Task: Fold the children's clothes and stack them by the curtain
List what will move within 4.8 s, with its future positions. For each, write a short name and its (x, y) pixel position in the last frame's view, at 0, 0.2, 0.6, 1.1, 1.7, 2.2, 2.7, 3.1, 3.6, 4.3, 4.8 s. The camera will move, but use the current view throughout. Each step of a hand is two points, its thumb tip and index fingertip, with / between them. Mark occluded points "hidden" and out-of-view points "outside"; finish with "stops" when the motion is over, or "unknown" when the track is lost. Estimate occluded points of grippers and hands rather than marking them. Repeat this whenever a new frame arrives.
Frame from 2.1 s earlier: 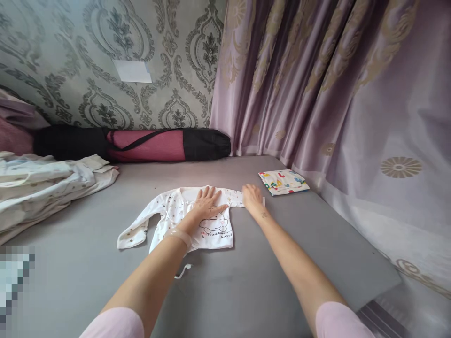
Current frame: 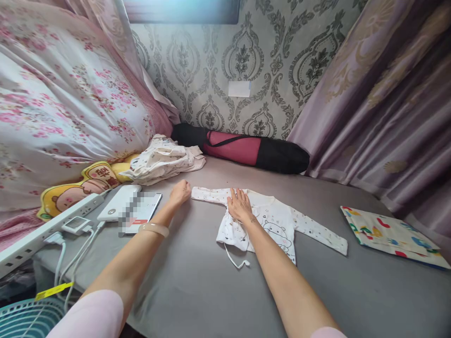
left hand: (188, 187)/(189, 186) (199, 188)/(194, 190) (197, 180)/(195, 179) (208, 189)/(203, 185) (246, 241)/(242, 239) (243, 237)/(241, 241) (257, 239)/(258, 246) (266, 275)/(272, 273) (228, 232)/(228, 229) (225, 239)/(229, 235) (220, 242)/(224, 246)
right hand: (228, 198)/(232, 189) (228, 198)/(232, 190) (228, 198)/(232, 190) (240, 190)/(241, 183) (252, 247)/(252, 245) (262, 239)/(260, 237) (261, 233)/(257, 231) (255, 232)/(251, 228) (258, 212)/(255, 214) (251, 205)/(251, 202) (255, 200)/(253, 199)

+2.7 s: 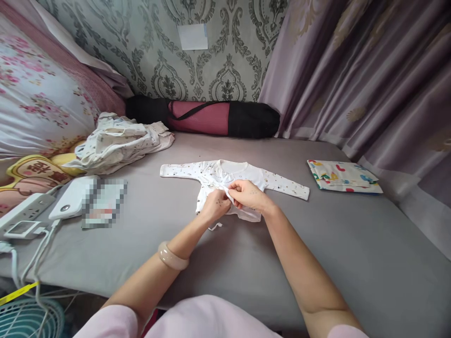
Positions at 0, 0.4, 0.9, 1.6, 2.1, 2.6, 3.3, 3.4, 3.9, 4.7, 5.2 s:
left hand: (228, 202)/(230, 208) (235, 229)/(241, 227) (198, 201)/(200, 198) (197, 208)/(202, 204) (194, 212)/(199, 214) (207, 189)/(206, 196) (231, 181)/(227, 173) (230, 178)/(229, 173) (227, 173)/(228, 173) (236, 178)/(242, 173) (244, 186)/(239, 172)
right hand: (230, 196)/(226, 194) (225, 196)/(221, 193) (230, 177)/(228, 180) (225, 173)/(225, 170) (228, 168)/(227, 167) (244, 162)/(240, 162) (242, 172)/(238, 172) (243, 171)/(238, 170) (241, 171)/(238, 169) (252, 164)/(249, 163) (250, 164)/(250, 165)

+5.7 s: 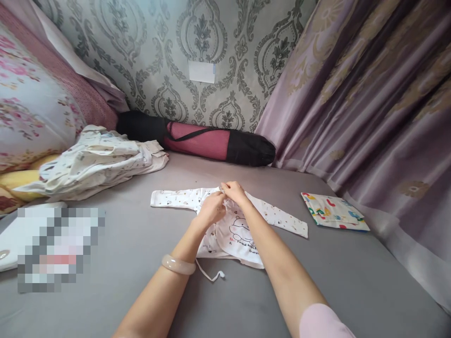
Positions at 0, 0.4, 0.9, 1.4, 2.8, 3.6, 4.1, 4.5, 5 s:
left hand: (220, 207)/(228, 199) (218, 201)/(210, 192) (219, 201)/(217, 195) (188, 251)/(183, 245) (184, 254)/(188, 256) (265, 270)/(264, 276) (258, 275)/(263, 257) (232, 250)/(234, 244) (181, 261)/(179, 262)
right hand: (222, 184)/(222, 192) (219, 190)/(218, 189) (259, 218)/(254, 217) (263, 272)/(264, 262) (268, 280)/(267, 293) (273, 225)/(262, 223) (286, 220)/(284, 212) (251, 225)/(251, 210) (208, 280)/(211, 277)

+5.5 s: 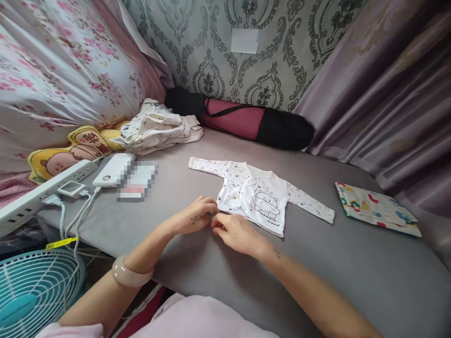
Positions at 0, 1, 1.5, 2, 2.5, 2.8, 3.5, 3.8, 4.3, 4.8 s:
left hand: (205, 216)/(217, 218) (221, 200)/(219, 193) (218, 204)/(216, 199) (246, 184)/(241, 184) (283, 187)/(290, 184) (292, 193)/(288, 183) (297, 199)/(288, 183) (289, 190)/(287, 178) (263, 169)/(257, 168) (255, 173)/(259, 171)
right hand: (218, 228)/(213, 231) (242, 187)/(238, 180) (220, 189)/(225, 177) (327, 199)/(320, 194) (333, 206)/(330, 207) (340, 203)/(339, 201) (340, 182)/(338, 185) (318, 169)/(316, 172) (284, 163)/(279, 164) (292, 182)/(286, 177)

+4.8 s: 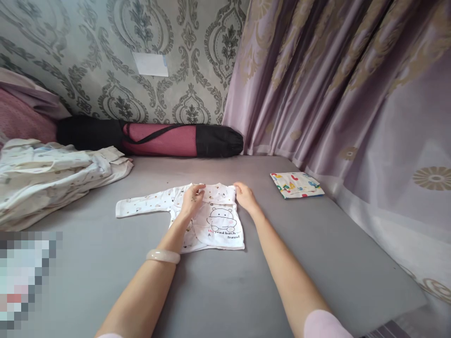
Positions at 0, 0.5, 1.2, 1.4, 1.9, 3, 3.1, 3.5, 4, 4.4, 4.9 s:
left hand: (203, 192)/(206, 187) (202, 197)/(204, 193) (184, 189)/(181, 185) (136, 195)/(128, 197) (136, 204)/(127, 207) (159, 174)/(152, 177) (160, 175)/(154, 178) (153, 173)/(147, 176) (192, 174)/(195, 180) (179, 190)/(182, 183) (183, 201)/(189, 193)
right hand: (237, 187)/(232, 184) (216, 199)/(220, 189) (218, 196)/(224, 187) (194, 203)/(198, 191) (174, 201)/(179, 189) (168, 198)/(171, 191) (168, 198)/(172, 191) (181, 187)/(180, 180) (216, 182)/(208, 191) (214, 193)/(214, 192) (224, 195)/(224, 192)

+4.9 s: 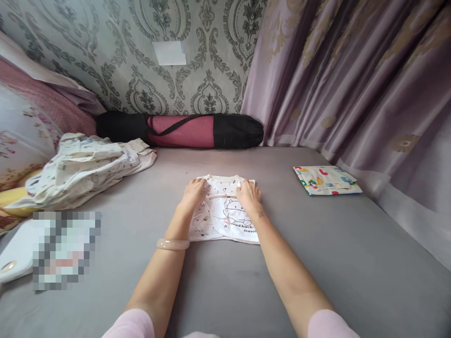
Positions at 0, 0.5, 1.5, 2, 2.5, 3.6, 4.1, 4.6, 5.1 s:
left hand: (201, 191)/(207, 184) (217, 189)/(211, 179) (199, 184)/(193, 178) (201, 194)/(202, 187) (198, 196)/(201, 189) (193, 194)/(193, 189) (215, 227)/(217, 209) (207, 245)/(220, 238) (190, 246)/(196, 242)
right hand: (241, 188)/(241, 185) (219, 196)/(220, 183) (235, 188)/(242, 179) (216, 189)/(218, 178) (212, 192)/(212, 182) (241, 214)/(237, 199) (242, 231)/(238, 212) (247, 264)/(236, 246) (265, 247)/(254, 245)

